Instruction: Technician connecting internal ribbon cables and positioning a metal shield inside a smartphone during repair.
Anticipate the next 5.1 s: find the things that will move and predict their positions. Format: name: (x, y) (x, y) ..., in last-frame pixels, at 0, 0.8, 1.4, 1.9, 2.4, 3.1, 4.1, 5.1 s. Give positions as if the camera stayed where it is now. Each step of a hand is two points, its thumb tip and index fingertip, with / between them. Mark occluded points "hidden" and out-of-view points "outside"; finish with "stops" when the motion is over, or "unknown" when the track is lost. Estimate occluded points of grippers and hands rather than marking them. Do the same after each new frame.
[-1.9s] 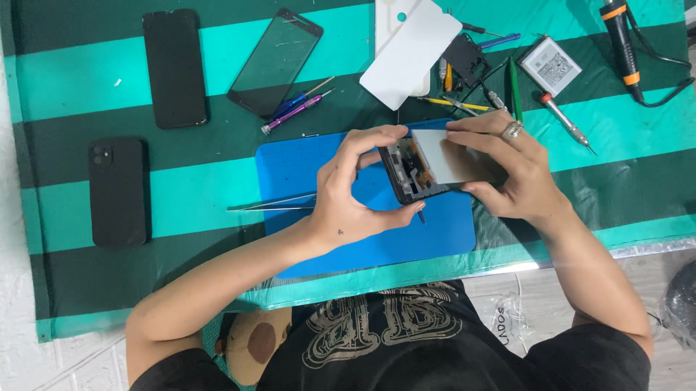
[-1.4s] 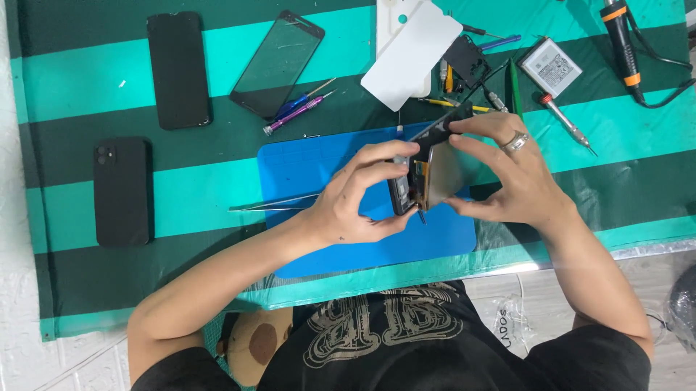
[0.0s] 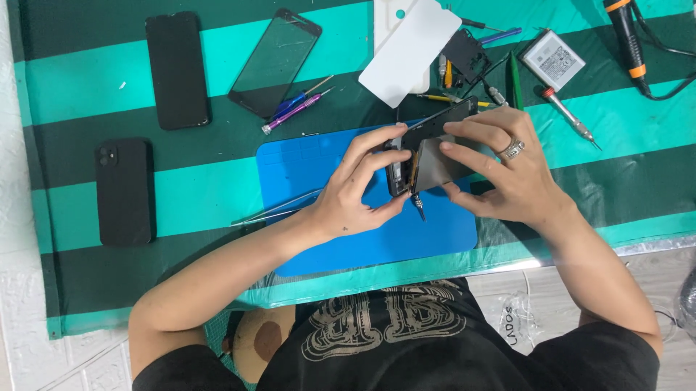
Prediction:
opened black smartphone body: (426, 143) (420, 147) (421, 147) (420, 146) (419, 147) (420, 148) (415, 159) (415, 161)
silver rectangular shield panel: (451, 163) (444, 171) (445, 172) (444, 172) (443, 173) (447, 176) (441, 183) (443, 186)
left hand: (412, 191)/(409, 155) (402, 174)/(398, 167) (402, 175)/(397, 169) (402, 173)/(394, 170) (400, 169)/(394, 170) (405, 182)/(400, 174) (410, 200)/(398, 198) (408, 202)/(403, 194)
right hand: (441, 175)/(441, 147) (436, 187)/(428, 163) (440, 187)/(433, 166) (438, 192)/(433, 168) (438, 192)/(431, 171) (443, 197)/(438, 167) (441, 203)/(433, 172) (444, 210)/(436, 170)

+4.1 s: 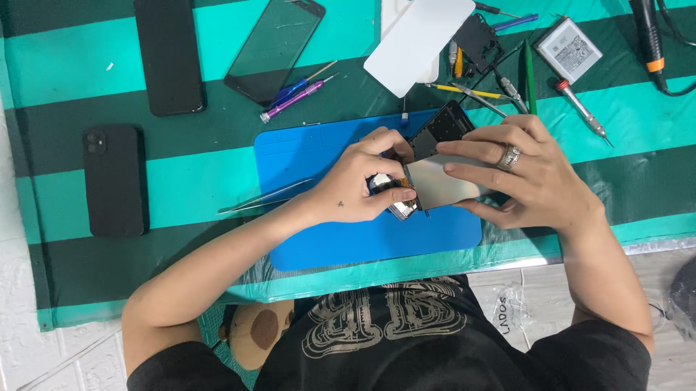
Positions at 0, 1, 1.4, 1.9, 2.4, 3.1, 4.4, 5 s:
silver rectangular shield panel: (452, 180) (455, 184) (448, 189) (453, 182) (456, 179) (459, 173) (459, 180) (466, 174)
left hand: (418, 197)/(405, 194) (417, 199)/(411, 190) (415, 214)/(408, 204) (420, 205)/(413, 192) (421, 203)/(411, 188) (423, 193)/(412, 184) (419, 207)/(415, 198) (424, 196)/(419, 189)
right hand: (450, 201)/(444, 169) (454, 209)/(448, 168) (450, 212)/(441, 180) (451, 207)/(446, 168) (450, 203)/(452, 155) (450, 197)/(455, 142) (451, 204)/(452, 160) (455, 199)/(462, 147)

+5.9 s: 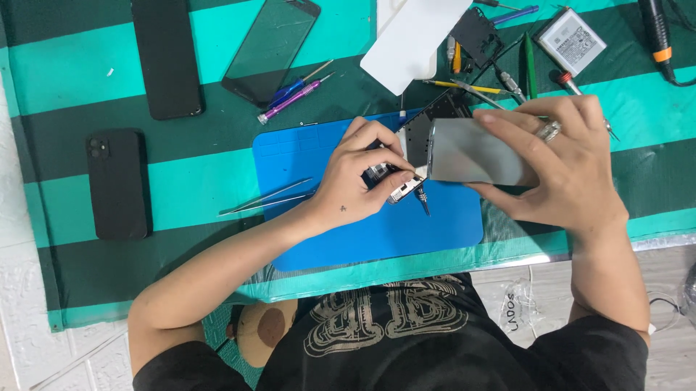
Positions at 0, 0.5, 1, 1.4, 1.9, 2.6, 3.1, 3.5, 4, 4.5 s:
silver rectangular shield panel: (483, 152) (488, 145) (463, 162) (466, 161) (449, 177) (447, 174) (447, 171) (465, 155) (460, 163) (471, 150)
left hand: (416, 173)/(414, 171) (405, 180)/(409, 173) (415, 179)/(413, 188) (413, 176)/(398, 175) (411, 174)/(400, 173) (404, 164)/(400, 166) (401, 163)/(398, 163) (413, 185)/(408, 139) (420, 194)/(415, 134) (422, 210)/(404, 109)
right hand: (463, 176)/(481, 117) (468, 169)/(491, 121) (449, 184)/(471, 150) (453, 184)/(474, 148) (444, 198)/(452, 171) (442, 192)/(449, 172) (439, 190)/(447, 164) (446, 187)/(470, 138) (443, 191)/(463, 148) (448, 182)/(476, 130)

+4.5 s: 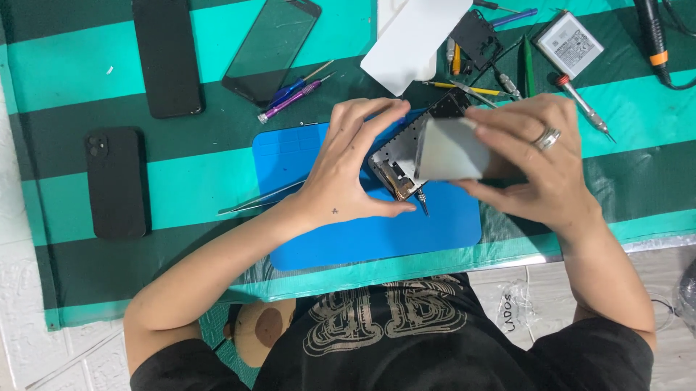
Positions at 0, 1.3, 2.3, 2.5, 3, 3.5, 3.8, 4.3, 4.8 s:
opened black smartphone body: (421, 144) (425, 144) (364, 74) (324, 45) (339, 93) (356, 105) (355, 105) (349, 105) (380, 125)
silver rectangular shield panel: (471, 150) (503, 107) (543, 111) (466, 161) (421, 179) (415, 158) stops
left hand: (422, 209)/(404, 108) (397, 157)/(401, 147) (320, 124)/(335, 85) (315, 127)/(307, 72) (322, 162)/(313, 110) (344, 196)/(320, 126) (351, 205)/(320, 123) (345, 190)/(318, 122) (359, 202)/(348, 130)
right hand: (447, 181)/(476, 130) (475, 141)/(519, 73) (515, 137)/(567, 80) (456, 188)/(466, 142) (395, 181)/(401, 113) (381, 179)/(405, 117) (386, 177)/(410, 120) (375, 186)/(398, 113) (420, 126)/(405, 134)

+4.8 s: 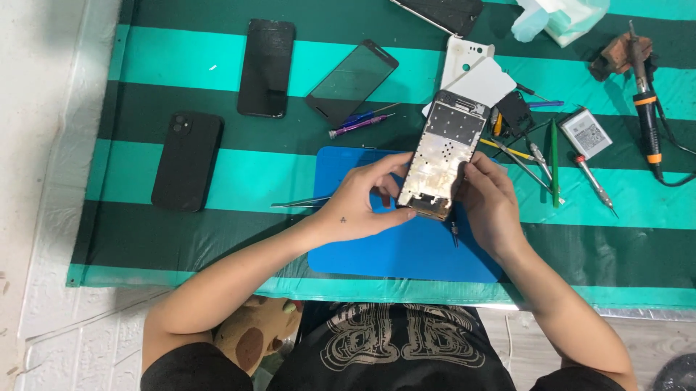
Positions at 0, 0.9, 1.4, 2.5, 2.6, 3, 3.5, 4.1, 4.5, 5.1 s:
opened black smartphone body: (443, 155) (449, 156) (435, 164) (447, 157) (447, 156) (432, 169) (434, 168) (492, 170) (486, 183) (494, 197)
left hand: (412, 215)/(417, 153) (407, 216)/(417, 158) (401, 216)/(414, 155) (414, 216)/(415, 144) (413, 219)/(415, 149) (412, 209)/(420, 164) (413, 204)/(422, 160) (402, 185)/(432, 181) (406, 192)/(429, 196) (407, 193)/(425, 202)
right hand: (470, 165)/(455, 169) (471, 171)/(456, 165) (461, 178)/(446, 172) (473, 169)/(459, 160) (474, 165)/(459, 156) (456, 168)/(439, 173) (460, 169)/(442, 172) (476, 165)/(474, 135) (467, 173)/(467, 141) (439, 225)/(459, 143)

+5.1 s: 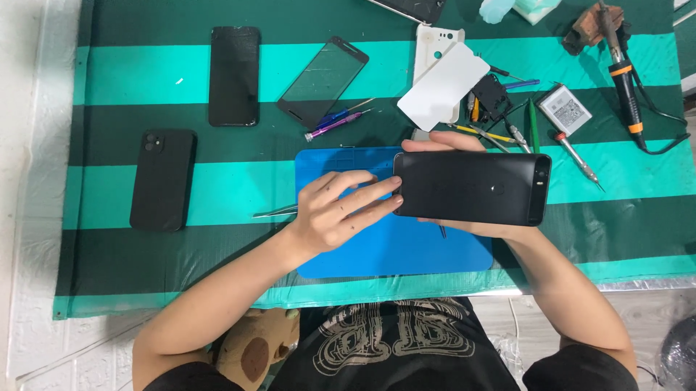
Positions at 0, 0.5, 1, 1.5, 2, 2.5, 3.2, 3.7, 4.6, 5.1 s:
opened black smartphone body: (471, 188) (475, 192) (478, 188) (468, 179) (461, 178) (452, 168) (452, 173) (439, 173) (443, 158) (443, 172)
left hand: (383, 193)/(401, 200) (389, 198)/(404, 202) (395, 206)/(400, 195) (397, 210)/(395, 193) (387, 199)/(383, 164) (379, 187)/(391, 189) (376, 196)/(393, 198) (385, 199)/(396, 201) (394, 184)/(438, 168) (398, 178)/(447, 182)
right hand: (421, 221)/(430, 136) (421, 232)/(437, 157) (418, 226)/(437, 160) (422, 203)/(424, 165) (404, 214)/(408, 166) (431, 185)/(430, 145) (447, 198)/(435, 133) (458, 186)/(418, 145) (461, 166)/(468, 141) (494, 155)/(497, 138)

